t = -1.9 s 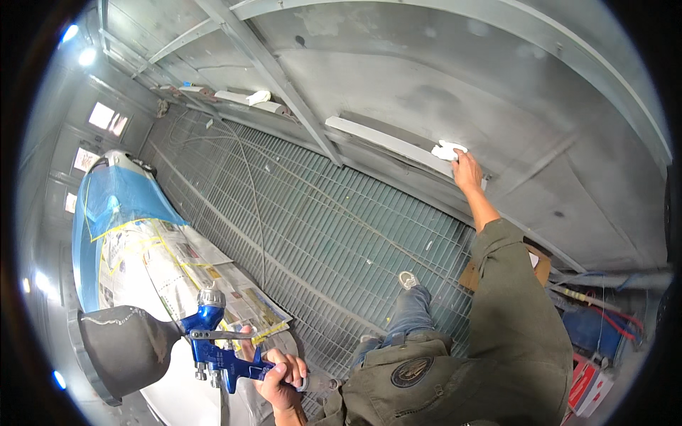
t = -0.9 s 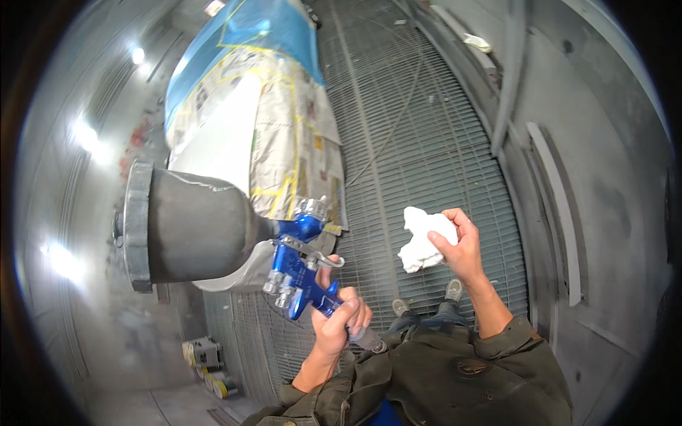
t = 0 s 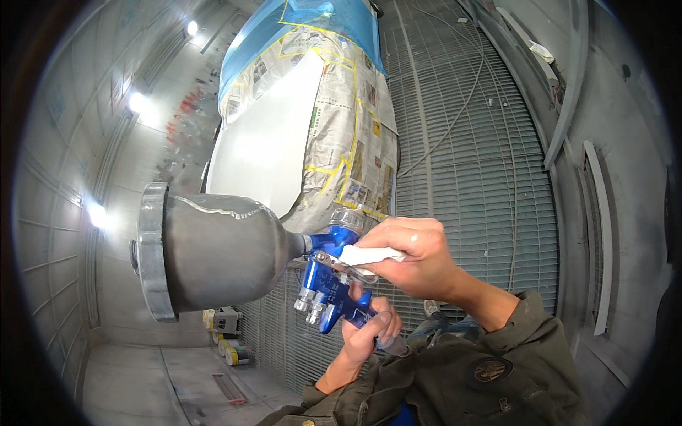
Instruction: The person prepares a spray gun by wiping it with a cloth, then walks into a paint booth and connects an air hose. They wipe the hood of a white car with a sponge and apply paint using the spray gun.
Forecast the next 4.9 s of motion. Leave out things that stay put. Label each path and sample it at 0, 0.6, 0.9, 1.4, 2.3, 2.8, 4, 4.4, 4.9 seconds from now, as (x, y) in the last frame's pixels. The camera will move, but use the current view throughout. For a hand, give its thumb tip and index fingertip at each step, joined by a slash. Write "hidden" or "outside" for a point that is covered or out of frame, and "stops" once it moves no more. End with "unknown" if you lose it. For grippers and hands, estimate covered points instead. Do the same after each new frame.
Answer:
blue spray gun with grey cup: (290, 253) (303, 241) (318, 227) (295, 252) (291, 271) (285, 242) (231, 210) (212, 178) (198, 216)
white wiping cloth: (370, 255) (380, 256) (436, 241) (560, 217) (619, 271) (619, 271) hidden hidden hidden
grey air hose: (453, 126) (453, 126) (453, 126) (453, 126) (453, 126) (453, 126) (460, 292) (432, 279) (331, 278)
left hand: (387, 315)/(360, 266) (397, 312)/(390, 317) (401, 307)/(377, 252) (393, 324)/(388, 264) (379, 330)/(367, 277) (364, 314)/(344, 280) (385, 321)/(389, 319) (373, 323)/(374, 323) (250, 309)/(253, 319)
right hand: (361, 261)/(357, 250) (366, 246)/(373, 235) (444, 221)/(443, 200) (572, 224)/(577, 211) (418, 299)/(425, 226) (306, 326)/(305, 262) (246, 234)/(251, 224) (224, 197)/(228, 185) (216, 234)/(218, 226)

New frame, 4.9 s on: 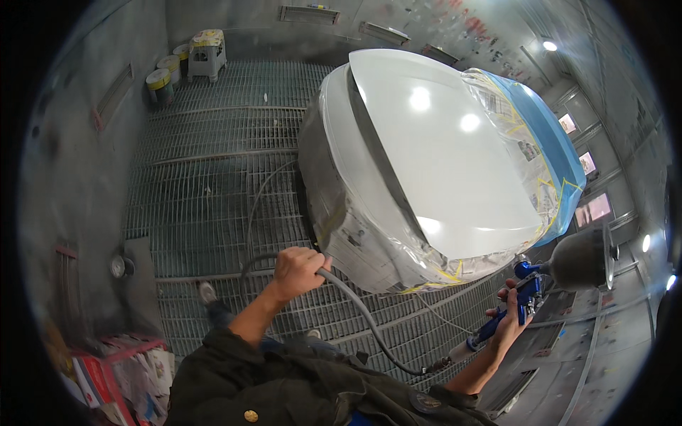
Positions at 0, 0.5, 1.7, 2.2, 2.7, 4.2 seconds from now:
blue spray gun with grey cup: (546, 275) (454, 256) (332, 38) (329, 19) (356, 13) outside
grey air hose: (339, 284) (222, 285) (201, 134) (223, 117) (257, 101) (254, 101)
left hand: (331, 260)/(312, 269) (170, 220)/(156, 225) (180, 73)/(171, 74) (206, 53)/(203, 53) (245, 42)/(238, 43) (264, 53)/(260, 53)
right hand: (514, 289)/(516, 281) (412, 264)/(412, 259) (313, 46)/(323, 54) (313, 29)/(320, 38) (342, 18)/(350, 28) (327, 2)/(330, 5)

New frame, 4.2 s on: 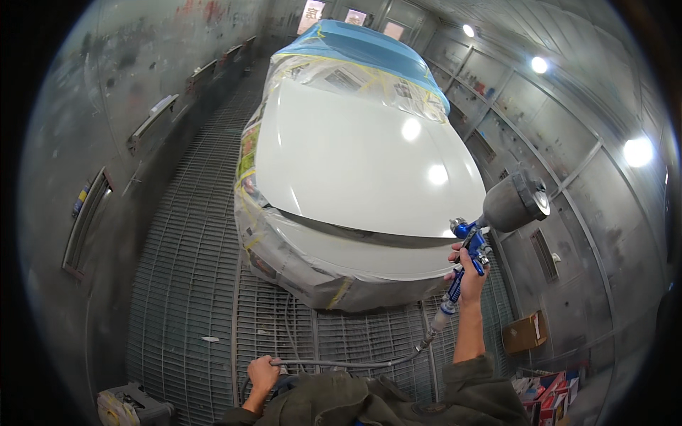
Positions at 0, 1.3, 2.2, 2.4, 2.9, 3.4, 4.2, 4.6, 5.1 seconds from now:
blue spray gun with grey cup: (485, 226) (500, 274) (498, 291) (496, 292) (492, 291) (488, 284) (505, 272) (512, 304) (509, 321)
grey air hose: (325, 363) (313, 368) (318, 362) (317, 364) (316, 366) (316, 367) (324, 367) (333, 373) (337, 375)
left hand: (278, 360)/(271, 366) (286, 373)/(280, 374) (292, 353)/(281, 359) (290, 356)/(281, 362) (289, 363)/(282, 368) (291, 364)/(283, 369) (291, 359)/(283, 363) (305, 368)/(297, 368) (309, 375)/(302, 373)
right hand: (464, 249)/(459, 246) (485, 289)/(475, 287) (482, 304)/(471, 299) (482, 307)/(471, 302) (479, 305)/(467, 301) (473, 301)/(461, 297) (488, 287)/(480, 285) (493, 315)/(492, 314) (494, 332)/(490, 329)

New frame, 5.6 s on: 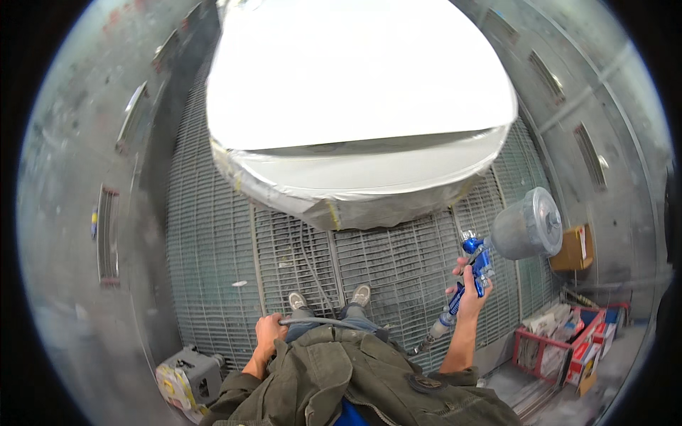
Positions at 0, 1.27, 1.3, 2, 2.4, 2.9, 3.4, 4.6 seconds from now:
blue spray gun with grey cup: (493, 246) (173, 92) (173, 86) (161, 25) (148, 42) (163, 39) (122, 77) (90, 124)
grey air hose: (318, 321) (182, 267) (179, 260) (141, 162) (138, 135) (162, 100) (173, 87) (167, 95)
left hand: (288, 319)/(280, 324) (168, 275)/(166, 284) (163, 268)/(161, 277) (129, 173)/(126, 181) (131, 132)/(126, 137) (160, 90)/(154, 93) (184, 72)/(182, 69) (174, 82)/(178, 82)
right hand: (470, 265)/(463, 259) (172, 121)/(180, 115) (172, 112)/(180, 106) (161, 38)/(169, 35) (151, 54)/(160, 52) (163, 49)/(171, 50) (128, 77)/(131, 81) (102, 118)/(100, 124)

